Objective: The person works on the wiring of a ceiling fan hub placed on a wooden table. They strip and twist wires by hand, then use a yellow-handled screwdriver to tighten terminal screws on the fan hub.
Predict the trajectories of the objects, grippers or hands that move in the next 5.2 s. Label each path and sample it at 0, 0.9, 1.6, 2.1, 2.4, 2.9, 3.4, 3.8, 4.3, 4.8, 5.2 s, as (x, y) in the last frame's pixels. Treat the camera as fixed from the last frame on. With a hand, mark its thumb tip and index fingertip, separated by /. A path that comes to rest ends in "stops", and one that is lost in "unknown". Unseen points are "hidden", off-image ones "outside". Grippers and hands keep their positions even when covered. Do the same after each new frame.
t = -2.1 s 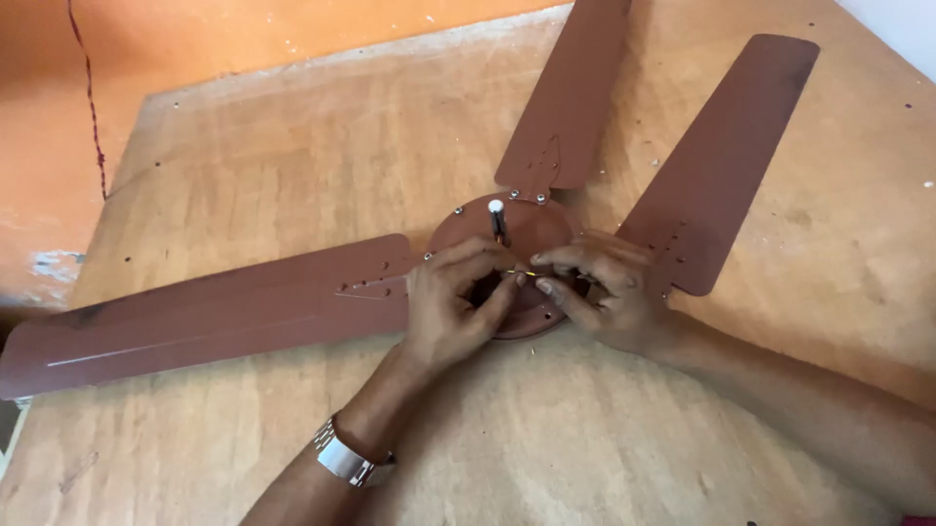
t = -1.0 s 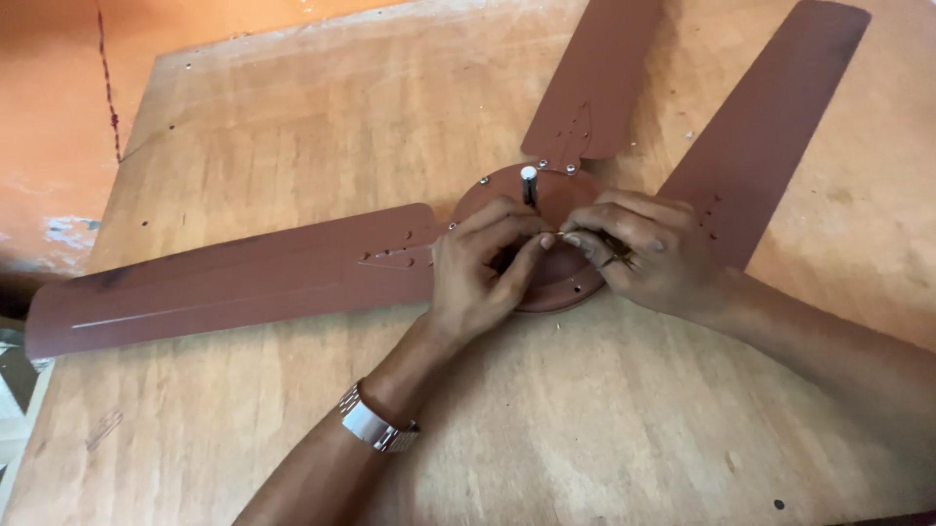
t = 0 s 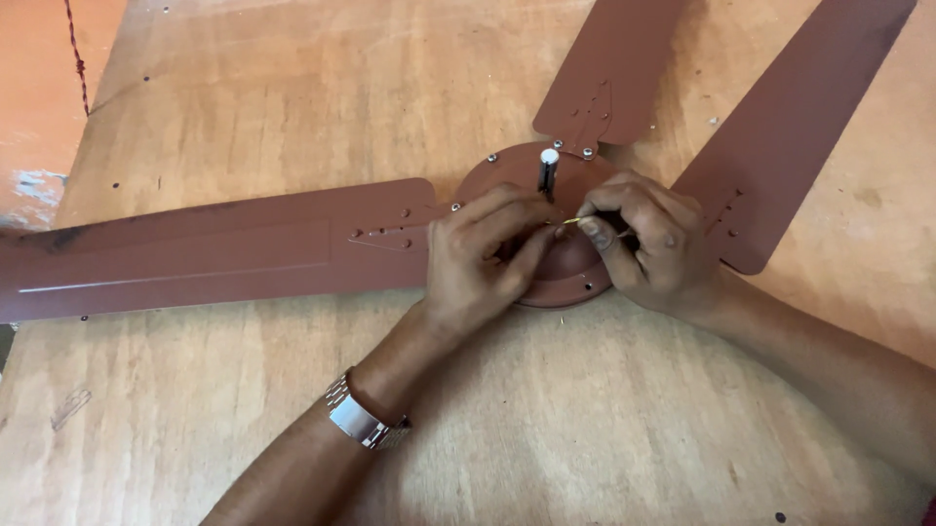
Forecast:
thin yellow wire: (569, 222) (567, 223) (567, 228) (563, 231) (564, 233) (555, 235) (560, 232) (556, 231) (551, 238) (563, 234) (562, 233)
right hand: (583, 215)/(593, 208) (579, 219)/(590, 212) (573, 222)/(585, 215) (573, 234)/(585, 221) (570, 238)/(583, 227) (566, 235)/(577, 223) (571, 228)/(578, 219) (572, 234)/(579, 220) (571, 242)/(577, 231) (581, 239)/(588, 226) (577, 240)/(582, 221)

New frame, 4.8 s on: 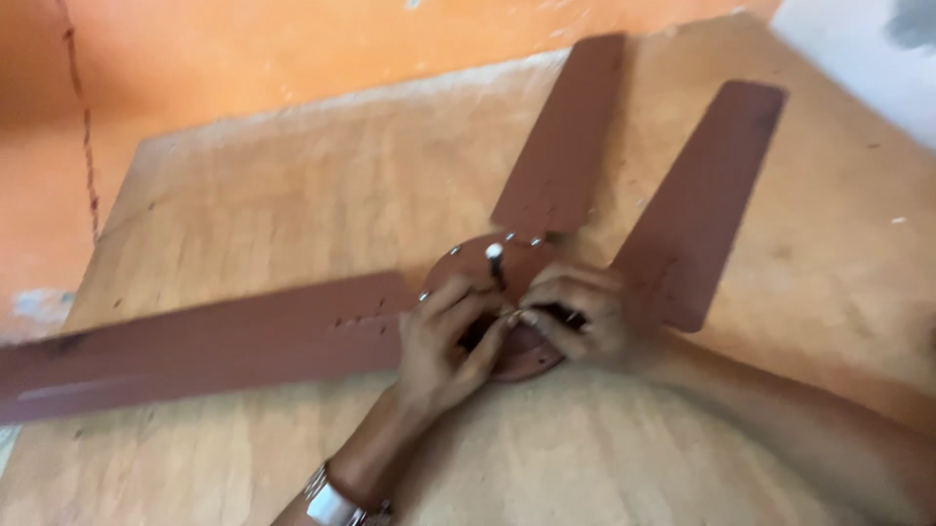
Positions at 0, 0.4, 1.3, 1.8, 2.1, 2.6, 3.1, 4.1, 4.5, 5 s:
thin yellow wire: (512, 313) (510, 312) (513, 313) (510, 309) (508, 306) (510, 310) (512, 306) (508, 308) (499, 302) (494, 293)
left hand: (504, 319)/(502, 305) (503, 317)/(503, 303) (506, 321)/(504, 306) (498, 319)/(503, 302) (494, 309)/(499, 294) (488, 312)/(496, 300) (495, 313)/(501, 299) (498, 313)/(499, 301) (493, 312)/(492, 301) (487, 303)/(489, 291)
right hand: (529, 316)/(533, 304) (526, 316)/(528, 300) (530, 311)/(526, 304) (529, 304)/(528, 299) (528, 311)/(523, 304) (524, 315)/(521, 307) (525, 306)/(527, 296) (522, 303)/(524, 293) (543, 302)/(537, 259) (577, 301)/(548, 269)

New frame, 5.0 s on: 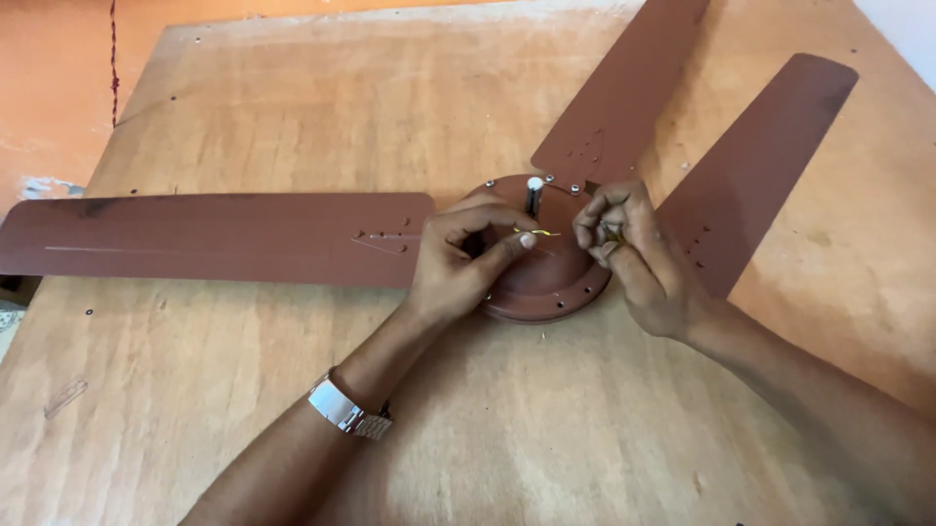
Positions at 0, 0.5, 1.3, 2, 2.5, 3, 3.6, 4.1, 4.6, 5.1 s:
thin yellow wire: (537, 231) (539, 239) (545, 259) (543, 264) (543, 266) (543, 264) (545, 264) (543, 255) (540, 253) (549, 265)
yellow-handled screwdriver: (614, 235) (635, 256) (579, 262) (571, 264) (571, 264) (571, 264) (574, 267) stops
left hand: (528, 239)/(532, 228) (524, 244)/(534, 234) (533, 249)/(541, 242) (535, 258)/(542, 250) (533, 258)/(541, 248) (528, 256)/(538, 248) (528, 259)/(541, 250) (530, 258)/(543, 244) (530, 258)/(544, 243) (531, 262)/(541, 254)
right hand: (620, 249)/(596, 211) (601, 241)/(590, 208) (576, 259)/(564, 247) (569, 264)/(561, 252) (568, 262)/(560, 252) (583, 262)/(560, 250) (568, 261)/(562, 256) (558, 255)/(559, 247) (561, 257)/(563, 245) (571, 263)/(569, 258)

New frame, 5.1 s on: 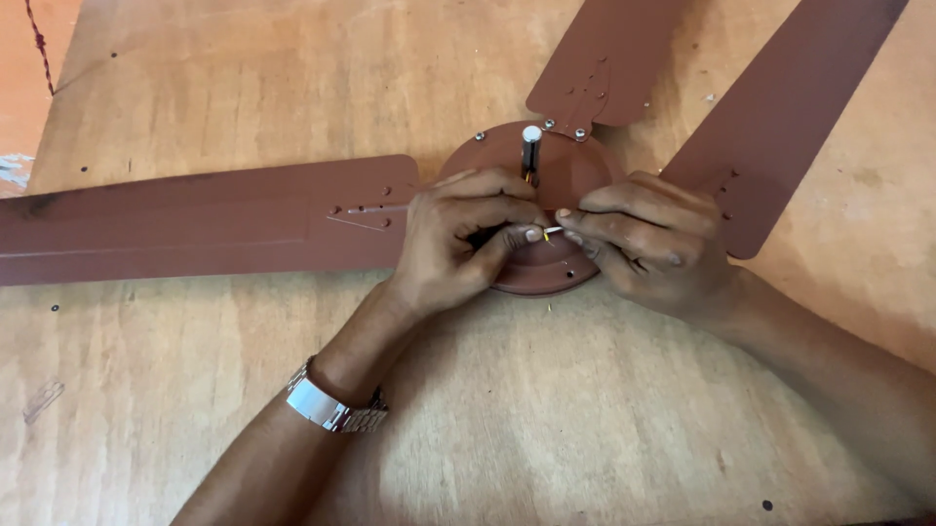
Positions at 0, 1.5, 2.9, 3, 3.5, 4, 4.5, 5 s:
thin yellow wire: (546, 234) (549, 228) (556, 229) (558, 227) (557, 218) (562, 220) (552, 211) (552, 205)
yellow-handled screwdriver: (582, 234) (608, 235) (621, 233) (625, 231) (637, 219) (640, 219) (633, 213) (622, 212)
left hand: (525, 231)/(537, 221) (512, 238)/(533, 223) (510, 237)/(536, 223) (510, 236)/(535, 223) (514, 228)/(536, 219) (504, 236)/(536, 221) (528, 219)/(534, 211) (534, 210)/(535, 194)
right hand: (571, 230)/(568, 225) (575, 224)/(563, 219) (570, 231)/(566, 222) (571, 227)/(569, 219) (582, 223)/(580, 218) (590, 220)/(582, 218) (587, 213)/(580, 206) (573, 214)/(568, 208)

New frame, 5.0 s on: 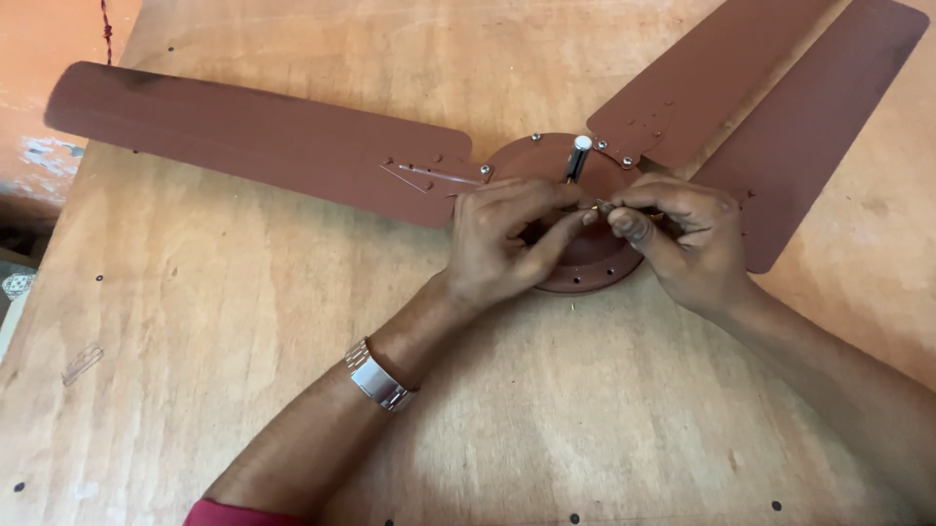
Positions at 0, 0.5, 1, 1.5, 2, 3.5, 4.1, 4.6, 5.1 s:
thin yellow wire: (595, 207) (593, 209) (571, 203) (592, 214) (591, 195) (591, 191) (597, 189) (590, 193) (590, 194)
yellow-handled screwdriver: (661, 219) (662, 222) (667, 234) (662, 239) (661, 238) (655, 240) (668, 231) (663, 238) (646, 236)
left hand: (581, 210)/(584, 195) (583, 214)/(585, 197) (581, 216)/(582, 204) (585, 221)/(588, 212) (582, 225)/(588, 202) (588, 235)/(570, 211) (571, 232)/(592, 215) (578, 240)/(578, 215) (584, 236)/(576, 217)
right hand: (613, 219)/(607, 213) (617, 210)/(606, 221) (606, 229)/(617, 179) (605, 222)/(607, 211) (602, 219)/(602, 207) stops

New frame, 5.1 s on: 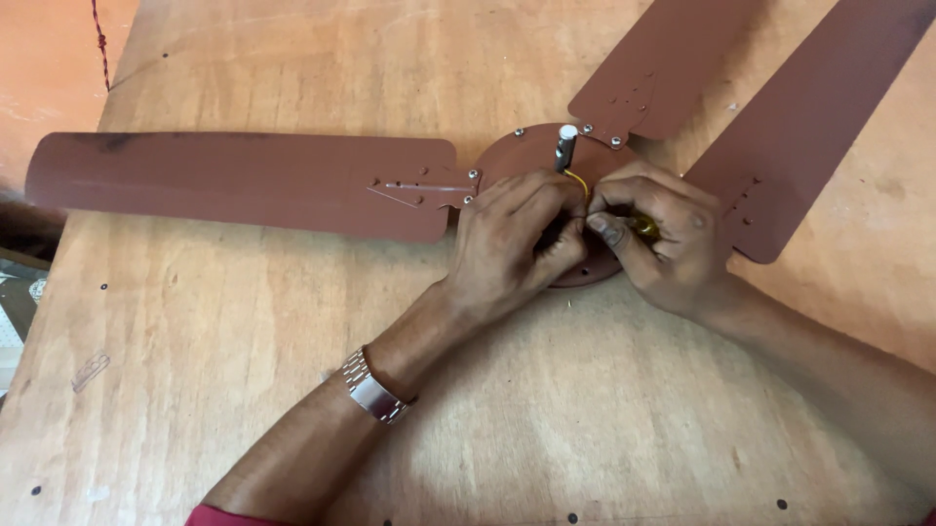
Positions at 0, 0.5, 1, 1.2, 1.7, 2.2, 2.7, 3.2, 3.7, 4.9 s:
thin yellow wire: (584, 186) (584, 196) (589, 205) (590, 202) (592, 206) (587, 203) (589, 207) (565, 209) (593, 208) (579, 223)
yellow-handled screwdriver: (643, 226) (644, 221) (661, 217) (662, 215) (664, 214) (667, 224) (668, 224) (646, 219) (677, 219) (673, 230)
left hand: (578, 229)/(569, 210) (578, 224)/(571, 204) (577, 216)/(577, 200) (578, 209)/(571, 201) (580, 220)/(580, 208) (574, 213)/(572, 201) (575, 215)/(573, 206) (544, 217)/(546, 209) (576, 216)/(578, 198) (574, 235)/(580, 217)
right hand: (591, 214)/(598, 205) (591, 217)/(593, 211) (611, 206)/(607, 210) (611, 202)/(606, 202) (613, 198)/(609, 200) (596, 226)/(597, 201) (599, 228)/(599, 208) (573, 221)/(577, 210) (609, 215)/(612, 204) (600, 226)/(603, 214)

